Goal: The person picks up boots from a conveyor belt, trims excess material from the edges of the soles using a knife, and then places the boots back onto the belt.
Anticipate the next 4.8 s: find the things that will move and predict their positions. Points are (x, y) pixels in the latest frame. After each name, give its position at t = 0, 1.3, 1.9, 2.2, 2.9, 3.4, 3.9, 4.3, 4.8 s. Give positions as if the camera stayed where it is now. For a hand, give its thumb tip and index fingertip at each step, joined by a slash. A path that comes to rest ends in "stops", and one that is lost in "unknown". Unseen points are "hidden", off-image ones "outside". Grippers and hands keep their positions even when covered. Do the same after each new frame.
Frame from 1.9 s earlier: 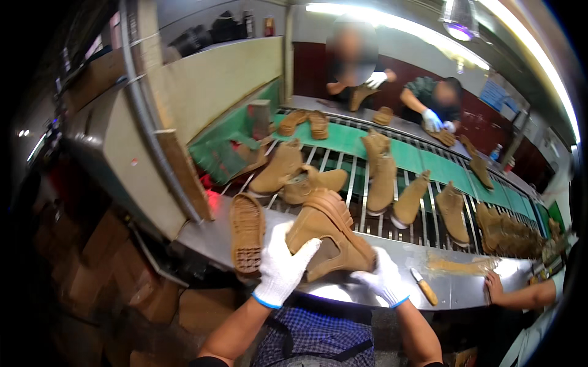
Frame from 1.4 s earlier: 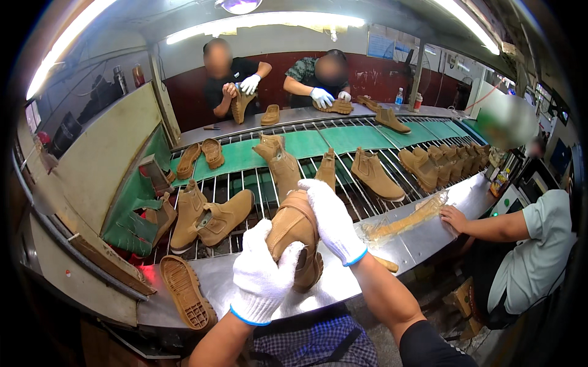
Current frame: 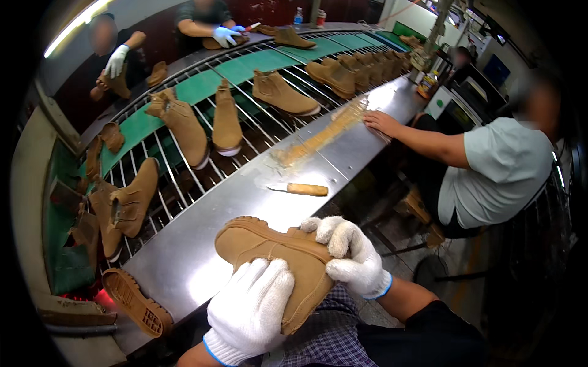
tan suede boot with lugged sole: (280, 266) (315, 70) (330, 78) hidden hidden hidden hidden hidden hidden
brown rubber boot sole: (136, 302) (136, 302) (136, 302) (136, 302) (142, 300) (223, 294) (247, 295) (242, 282) (243, 291)
tan suede boot upper: (283, 94) (283, 94) (283, 94) (312, 97) (273, 292) (325, 276) (311, 312) (302, 315) (303, 318)
left hand: (290, 304)/(289, 275) (216, 284)/(202, 273) (216, 278)/(202, 267) (217, 276)/(206, 266) (110, 269)/(100, 267) (221, 311)/(204, 265) (236, 271)/(251, 263) (233, 254)/(253, 251) (230, 255)/(247, 256)
right hand: (326, 271)/(337, 254) (341, 57)/(328, 63) (288, 76)/(299, 78) (328, 70)/(311, 78) (289, 312)/(285, 308) (325, 254)/(296, 272) (313, 300)/(296, 300) (308, 297)/(298, 307) (312, 301)/(299, 307)

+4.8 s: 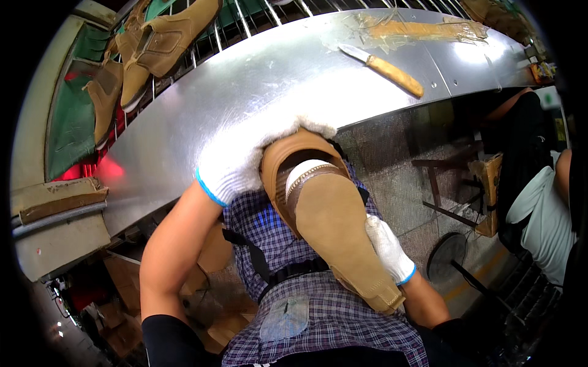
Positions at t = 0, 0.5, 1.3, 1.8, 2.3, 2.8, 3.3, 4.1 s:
wooden-handled knife: (384, 71) (384, 71) (384, 71) (384, 71) (384, 71) (380, 64) (268, 157) hidden
brown rubber boot sole: (280, 174) (283, 183) (286, 190) (296, 193) (165, 174) (238, 225) (235, 219) (234, 220)
tan suede boot upper: (340, 234) (338, 238) (338, 239) (337, 236) (280, 195) (325, 213) (316, 216) (317, 237)
left hand: (281, 116)/(304, 126) (301, 129)/(331, 142) (312, 145)/(337, 147) (298, 150)/(330, 150) (168, 108)/(240, 86) (257, 109)/(289, 115) (274, 112)/(294, 123) (287, 125)/(302, 132)
right hand: (363, 219)/(342, 218) (361, 220)/(342, 219) (360, 221)/(344, 226) (357, 220)/(343, 228) (298, 193)/(273, 200) (393, 81)/(393, 55) (283, 167)/(291, 128) (254, 213)/(289, 184)

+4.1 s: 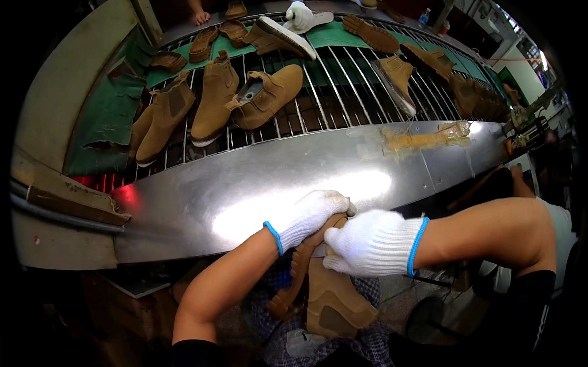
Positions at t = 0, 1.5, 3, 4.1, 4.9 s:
wooden-handled knife: hidden (336, 233) (316, 294) (301, 295) (292, 292)
brown rubber boot sole: (296, 271) (279, 265) (270, 245) (257, 254) (243, 248)
tan suede boot upper: (331, 295) (311, 287) (277, 304) (270, 315) (260, 312)
left hand: (349, 206)/(352, 211) (317, 197)/(325, 211) (231, 223)/(261, 218) (216, 235)/(255, 230) (219, 228)/(255, 229)
right hand: (330, 263)/(350, 245) (330, 248)/(351, 237) (310, 294)/(306, 306) (296, 289)/(301, 306) (283, 286)/(302, 280)

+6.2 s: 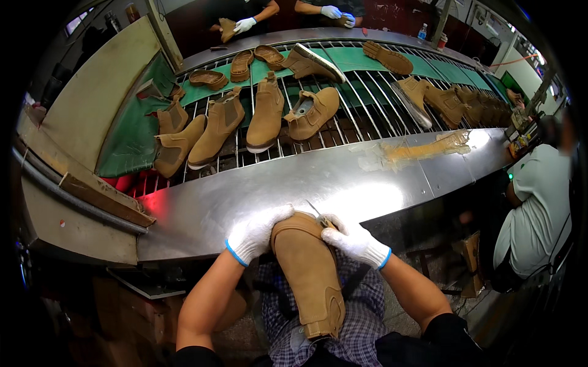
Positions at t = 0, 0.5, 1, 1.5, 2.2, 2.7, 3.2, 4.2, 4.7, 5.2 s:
wooden-handled knife: (322, 219) (325, 211) (311, 189) (376, 176) stops
brown rubber boot sole: (296, 223) (302, 220) (314, 212) (318, 214) (269, 185) (309, 152) (285, 165) (370, 175) (387, 199) (378, 212)
tan suede boot upper: (311, 278) (315, 276) (319, 272) (323, 275) (241, 223) (262, 201) (268, 213) (339, 191) (370, 203) (347, 231)
left hand: (286, 206)/(299, 214) (299, 202)/(312, 208) (305, 191)/(320, 194) (318, 221)/(321, 200) (241, 236)/(226, 185) (261, 230)/(239, 184) (267, 249)/(236, 200) (335, 228)/(307, 182) (354, 233)/(331, 191) (337, 277)/(345, 216)
right hand: (318, 231)/(317, 222) (323, 226)/(321, 209) (302, 216)/(312, 195) (322, 214)/(313, 194) (346, 227)/(340, 172) (319, 171)/(290, 138) (317, 180)/(287, 135) (406, 196)/(372, 149) (399, 218)/(396, 189) (397, 268)/(394, 246)

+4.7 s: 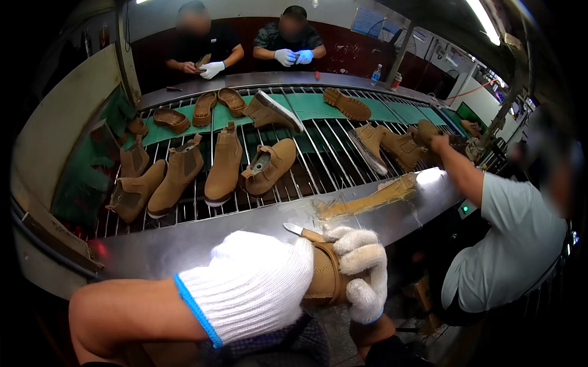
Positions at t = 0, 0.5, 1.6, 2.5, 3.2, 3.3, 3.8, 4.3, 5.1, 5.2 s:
wooden-handled knife: (307, 233) (307, 233) (307, 233) (318, 232) (262, 276) (257, 270) (263, 263) (254, 268) (180, 256) (192, 245)
brown rubber boot sole: (334, 273) (325, 286) (297, 330) (219, 245) (238, 248) (237, 240) (236, 250) (207, 252) (210, 235) (205, 233)
tan suede boot upper: (317, 278) (295, 304) (268, 340) (212, 260) (230, 281) (227, 276) (232, 278) (216, 277) (206, 262) (202, 258)
left hand: (303, 304)/(280, 264) (289, 342)/(292, 292) outside (243, 304)/(242, 270) (236, 275)/(235, 230) (235, 272)/(233, 227) (236, 272)/(233, 233) (184, 280)/(169, 233) (188, 268)/(181, 234) (186, 264)/(177, 231)
right hand: (346, 292)/(343, 266) (345, 335)/(342, 317) outside (322, 241)/(328, 230) (262, 289)/(270, 268) (256, 282)/(264, 259) (270, 284)/(265, 258) (265, 281)/(247, 257) (201, 270)/(186, 242) (209, 259)/(200, 224)

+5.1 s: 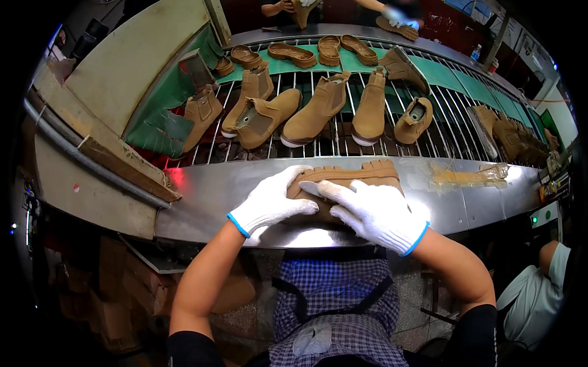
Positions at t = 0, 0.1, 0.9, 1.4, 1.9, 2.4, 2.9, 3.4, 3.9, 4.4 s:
wooden-handled knife: (322, 192) (340, 181) (420, 202) stops
brown rubber boot sole: (345, 174) (338, 171) (331, 216) (364, 277) (358, 275) (353, 280) (352, 284) (348, 273) (345, 282) (344, 281)
tan suede boot upper: (333, 204) (329, 198) (317, 261) (335, 297) (328, 289) (324, 288) (324, 289) (321, 290) (317, 290) (314, 289)
left hand: (313, 209)/(304, 170) (312, 204)/(299, 167) (306, 201)/(301, 179) (355, 228)/(350, 220) (341, 228)/(340, 215) (334, 227)/(335, 215) (341, 229)/(339, 217) (337, 230)/(335, 218) (334, 230)/(332, 217) (328, 232)/(327, 218)
right hand: (338, 211)/(329, 178) (351, 200)/(349, 159) (354, 267)/(347, 260) (364, 244)/(357, 234) (354, 242)/(346, 242) (350, 247)/(349, 259) (347, 259)/(354, 228) (349, 271)/(355, 247) (351, 261)/(352, 243) (336, 248)/(344, 251)

